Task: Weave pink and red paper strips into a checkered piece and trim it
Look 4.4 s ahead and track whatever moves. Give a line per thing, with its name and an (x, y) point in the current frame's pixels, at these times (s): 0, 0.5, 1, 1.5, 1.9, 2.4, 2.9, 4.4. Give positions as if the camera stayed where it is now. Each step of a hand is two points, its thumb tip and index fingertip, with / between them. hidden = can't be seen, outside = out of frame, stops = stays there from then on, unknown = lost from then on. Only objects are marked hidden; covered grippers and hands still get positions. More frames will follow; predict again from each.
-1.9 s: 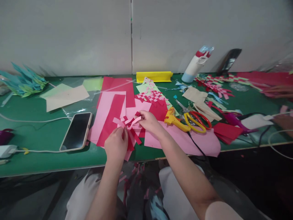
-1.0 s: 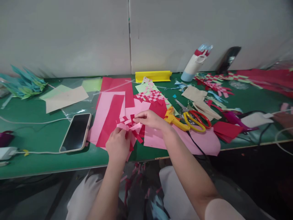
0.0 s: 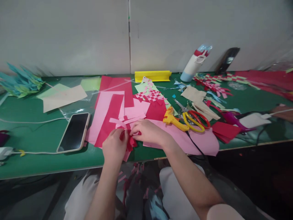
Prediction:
folded pink paper strip: (124, 125) (131, 130) (129, 129) (130, 127) (133, 125) (124, 123) (122, 124) (126, 131)
left hand: (125, 131)/(124, 132) (125, 142)/(129, 135) (127, 145)/(131, 139) (127, 134)/(126, 131) (124, 131)/(125, 133) (123, 131)/(124, 132) (124, 131)/(124, 132) (115, 136)/(115, 130)
right hand: (135, 136)/(130, 138) (143, 134)/(136, 138) (137, 127)/(138, 127) (135, 124)/(136, 123) (141, 120)/(142, 116) (138, 135)/(131, 134) (132, 128)/(128, 128) (135, 125)/(131, 127)

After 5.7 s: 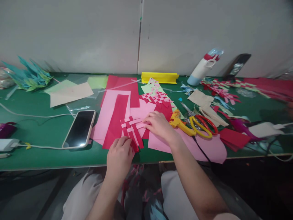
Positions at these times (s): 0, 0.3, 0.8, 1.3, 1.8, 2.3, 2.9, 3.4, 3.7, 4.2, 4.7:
folded pink paper strip: (133, 128) (134, 128) (134, 129) (134, 130) (134, 128) (131, 131) (130, 134) stops
left hand: (128, 145)/(132, 140) (128, 144)/(133, 141) (130, 143)/(133, 143) (135, 144)/(132, 139) (129, 147)/(127, 145) (119, 142)/(118, 140) (120, 142)/(122, 136) (119, 140)/(121, 135) (117, 140)/(120, 134) (117, 140)/(119, 136) (116, 143)/(121, 137)
right hand: (144, 126)/(143, 124) (146, 125)/(145, 123) (146, 124)/(146, 123) (146, 125)/(145, 124) (146, 124)/(146, 124) (144, 125)/(145, 127) (138, 132)/(136, 131) (138, 132)/(136, 132) (139, 130)/(137, 128) (132, 145)/(128, 140) (128, 159)/(127, 139)

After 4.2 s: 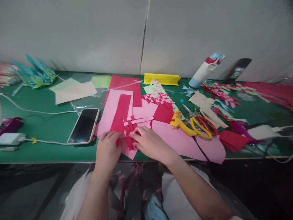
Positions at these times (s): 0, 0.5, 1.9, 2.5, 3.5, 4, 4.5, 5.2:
pink and red woven paper piece: (131, 129) (130, 130) (131, 131) (137, 129) (144, 121) (137, 118) (143, 125) (147, 131)
folded pink paper strip: (130, 134) (131, 133) (135, 133) (143, 132) (151, 128) (142, 129) (154, 129) (147, 133)
left hand: (120, 137)/(122, 134) (119, 140)/(124, 134) (126, 136)/(124, 127) (133, 136)/(135, 128) (148, 133)/(142, 122) (159, 134)/(141, 121) (151, 131)/(144, 123) (139, 137)/(133, 127)
right hand: (135, 143)/(131, 138) (130, 156)/(130, 137) (127, 147)/(132, 136) (137, 132)/(138, 133) (146, 128)/(140, 125) unknown

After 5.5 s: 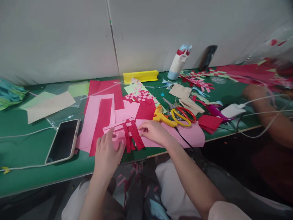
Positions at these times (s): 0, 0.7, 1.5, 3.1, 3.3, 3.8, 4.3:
folded pink paper strip: (130, 134) (131, 134) (131, 134) (136, 132) (139, 130) (143, 124) (150, 118)
left hand: (121, 140)/(115, 128) (121, 138)/(123, 131) (129, 133)/(127, 131) (117, 133)/(118, 132) (117, 135)/(119, 133) (120, 136)/(120, 133) (121, 138)/(121, 134)
right hand: (141, 133)/(139, 132) (142, 133)/(140, 134) (142, 133)/(140, 132) (142, 132)/(138, 132) (143, 131)/(142, 133) (148, 123)/(144, 126) (146, 121)/(143, 125)

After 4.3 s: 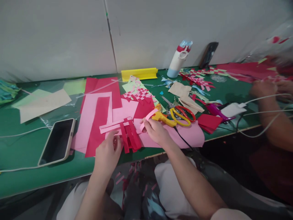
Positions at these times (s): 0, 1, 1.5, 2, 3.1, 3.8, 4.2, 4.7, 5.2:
folded pink paper strip: (148, 117) (141, 119) (142, 121) (141, 122) (142, 122) (142, 122) (142, 122) (141, 123) (137, 128)
left hand: (118, 138)/(118, 134) (121, 138)/(119, 134) (125, 138)/(120, 132) (125, 138)/(120, 131) (136, 149)/(135, 141) (134, 150)/(135, 147) (135, 150)/(136, 149) (126, 148)/(129, 147) (113, 133)/(111, 134)
right hand: (144, 120)/(141, 125) (137, 123)/(133, 127) (138, 124)/(135, 128) (137, 125)/(136, 131) (138, 125)/(135, 129) (138, 125)/(135, 129) (138, 125)/(135, 130) (137, 125)/(135, 131) (130, 134)/(131, 134)

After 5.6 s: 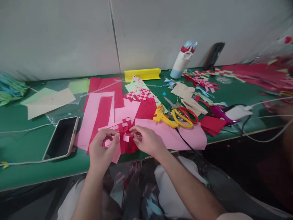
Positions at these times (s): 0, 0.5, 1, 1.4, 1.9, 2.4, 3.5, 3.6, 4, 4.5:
folded pink paper strip: (125, 139) (124, 140) (123, 138) (123, 136) (123, 136) (123, 136) (121, 135) (121, 133) stops
left hand: (117, 134)/(116, 134) (127, 141)/(129, 140) (121, 141)/(117, 137) (115, 138)/(117, 138) (114, 138)/(115, 139) (110, 138)/(113, 137) (132, 149)/(131, 139) (131, 149)/(131, 140) (132, 149)/(131, 140) (127, 146)/(128, 137)
right hand: (134, 137)/(129, 132) (128, 138)/(126, 129) (127, 136)/(127, 134) (133, 136)/(127, 136) (138, 142)/(131, 142) (135, 133)/(134, 131) (133, 131)/(132, 129) (133, 130)/(132, 129) (131, 128)/(130, 127) (130, 127)/(129, 123)

